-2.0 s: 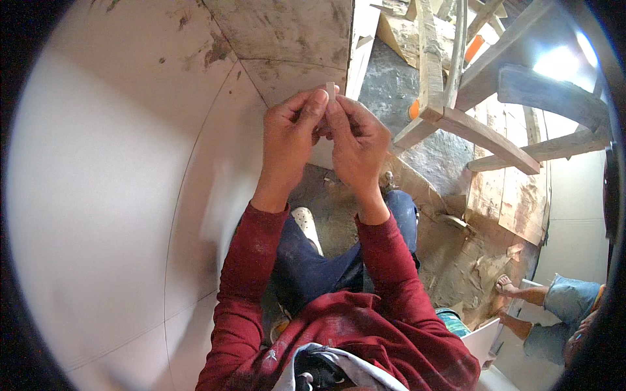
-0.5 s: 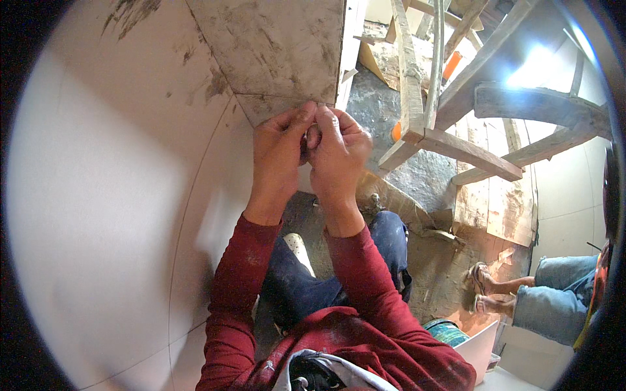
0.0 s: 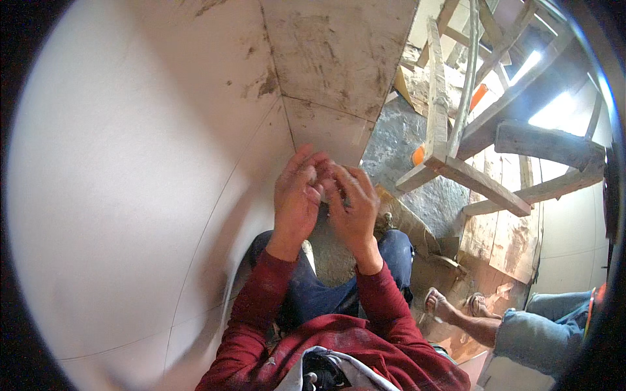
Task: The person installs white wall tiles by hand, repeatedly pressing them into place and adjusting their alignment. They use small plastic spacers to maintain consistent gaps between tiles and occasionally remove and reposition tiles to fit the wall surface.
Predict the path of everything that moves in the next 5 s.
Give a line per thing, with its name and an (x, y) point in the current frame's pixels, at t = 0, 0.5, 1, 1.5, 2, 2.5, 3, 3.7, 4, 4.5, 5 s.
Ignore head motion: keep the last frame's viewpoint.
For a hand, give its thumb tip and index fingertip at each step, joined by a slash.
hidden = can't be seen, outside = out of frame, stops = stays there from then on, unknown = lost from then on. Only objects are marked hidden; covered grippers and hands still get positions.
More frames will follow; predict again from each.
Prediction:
small white spacer strip: hidden hidden (318, 114) (302, 105) (295, 100) (298, 101) (296, 103) (296, 104) (296, 103) (298, 104) (286, 102)
left hand: (309, 167)/(309, 149) (311, 178)/(311, 164) (309, 139)/(315, 136) (300, 126)/(310, 124) (298, 124)/(304, 120) (299, 123)/(304, 120) (296, 125)/(301, 117) (294, 125)/(302, 122) (292, 123)/(301, 125) (293, 125)/(302, 120) (286, 111)/(298, 119)
right hand: (330, 179)/(333, 166) (321, 170)/(324, 164) (312, 127)/(307, 129) (306, 113)/(296, 119) (298, 107)/(292, 115) (305, 107)/(297, 115) (303, 108)/(293, 121) (302, 109)/(294, 120) (302, 106)/(292, 119) (302, 107)/(300, 120) (342, 134)/(349, 119)

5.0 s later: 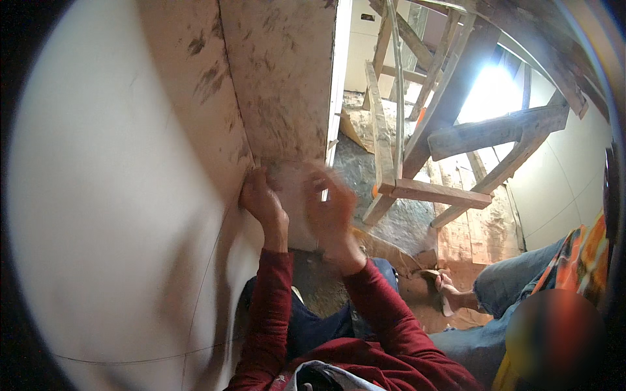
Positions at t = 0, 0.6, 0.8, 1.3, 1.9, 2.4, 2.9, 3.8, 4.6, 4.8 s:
small white spacer strip: (257, 162) (261, 161) (262, 163) (264, 161) (268, 160) (272, 160) (270, 161) (267, 164) (271, 164) (257, 169)
mortar-smeared white tile: (284, 83) (284, 83) (284, 83) (284, 83) (284, 83) (289, 81) (289, 77) (288, 84) (298, 86) (282, 93)
left hand: (259, 170)/(269, 175) (263, 170)/(266, 169) (264, 170)/(266, 169) (265, 167)/(267, 169) (269, 160)/(270, 167) (275, 167)/(279, 168) (272, 166)/(279, 162) (276, 172)/(278, 172) (277, 173)/(279, 173) (262, 178)/(263, 177)
right hand: (303, 179)/(307, 166) (330, 150)/(337, 137) (329, 150)/(338, 139) (334, 151)/(341, 138) (309, 151)/(309, 134) (245, 21)/(223, 13) outside outside outside outside

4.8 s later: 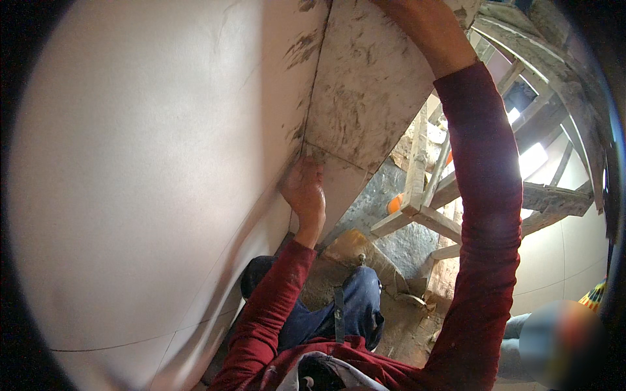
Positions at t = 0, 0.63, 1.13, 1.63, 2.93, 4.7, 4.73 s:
small white spacer strip: (308, 151) (319, 151) (325, 155) (320, 155) (357, 165) (310, 149) (310, 148)
mortar-smeared white tile: (372, 88) (376, 95) (378, 97) hidden (393, 94) (384, 96) (384, 96)
left hand: (310, 162)/(312, 161) (323, 165)/(320, 158) (325, 166)/(326, 163) (320, 165)/(324, 166) (351, 172)/(355, 174) (313, 160)/(311, 158) (313, 159)/(309, 156)

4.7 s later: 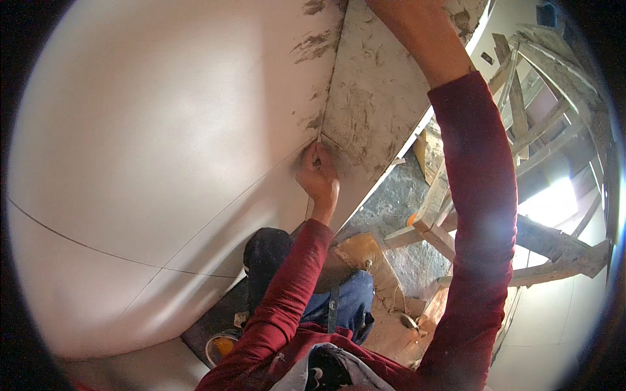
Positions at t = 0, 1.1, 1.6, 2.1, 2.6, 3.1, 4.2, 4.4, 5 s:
small white spacer strip: (319, 138) (370, 178) (358, 178) (341, 177) (328, 158) (328, 153) hidden hidden hidden
mortar-smeared white tile: (381, 94) (406, 21) stops
left hand: (320, 148)/(317, 146) (368, 184)/(367, 176) (356, 185)/(357, 177) (340, 184)/(338, 175) (326, 166)/(323, 156) (325, 159)/(322, 153) (311, 216)/(310, 210) (308, 238)/(308, 232) (348, 24)/(355, 49)
right hand: outside (388, 159)/(406, 147) (389, 159)/(408, 146) (389, 178)/(403, 170) (377, 188)/(386, 179) (375, 174)/(381, 170) (313, 291)/(319, 296) (326, 282)/(328, 281) (422, 76)/(464, 78)

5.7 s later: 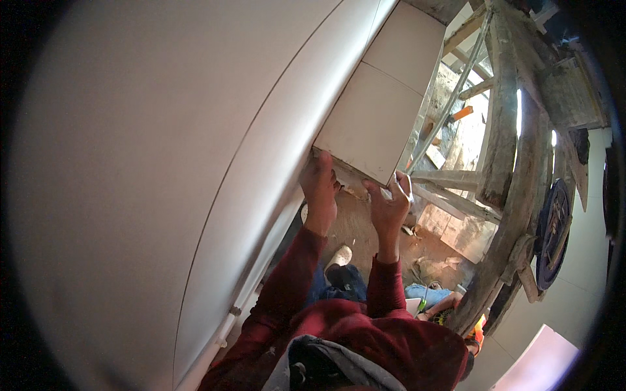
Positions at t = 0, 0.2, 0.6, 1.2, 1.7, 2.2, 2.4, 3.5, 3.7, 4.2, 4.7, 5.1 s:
left hand: (320, 151)/(327, 166) (319, 149)/(326, 163) (312, 177)/(315, 186) (330, 176)/(325, 170) (329, 172)/(328, 162) (316, 165)/(324, 163) (318, 163)/(325, 165) (319, 170)/(324, 170) (321, 178)/(321, 172) (316, 175)/(314, 154) (311, 172)/(319, 153) (306, 173)/(316, 147)
right hand: (366, 183)/(380, 170) (363, 183)/(381, 168) (357, 181)/(383, 162) (366, 185)/(381, 168) (365, 185)/(386, 168) (360, 189)/(369, 184) (359, 187)/(368, 181) (352, 188)/(360, 182) (351, 186)/(357, 182) (345, 187)/(352, 182) stops

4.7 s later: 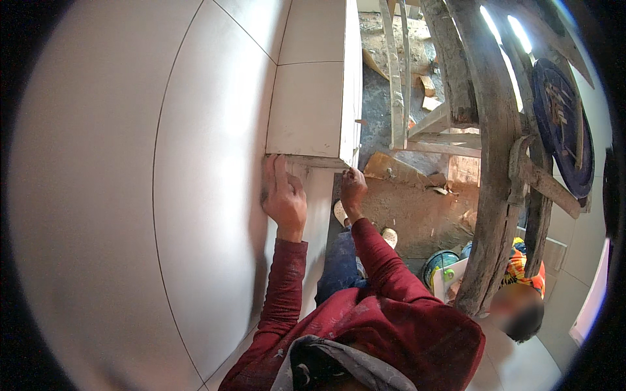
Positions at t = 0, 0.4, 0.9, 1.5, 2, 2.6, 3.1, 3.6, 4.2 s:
mortar-smeared white tile: (309, 161) (311, 161) (311, 160) (313, 159) (308, 162) (307, 159) (301, 164) (291, 164) (312, 186)
left hand: (285, 175)/(281, 157) (282, 177)/(277, 153) (281, 178)/(276, 154) (280, 171)/(276, 153) (285, 166)/(277, 154) (286, 166)/(279, 158) (287, 187)/(282, 181) (296, 215)/(286, 212) (328, 190)/(325, 190)
right hand: (345, 173)/(350, 167) (344, 171)/(350, 167) (340, 171)/(350, 168) (326, 170)/(330, 159) (323, 168)/(327, 160) (322, 169)/(328, 162) (326, 193)/(326, 184) (333, 208)/(328, 195) (349, 206)/(343, 192)

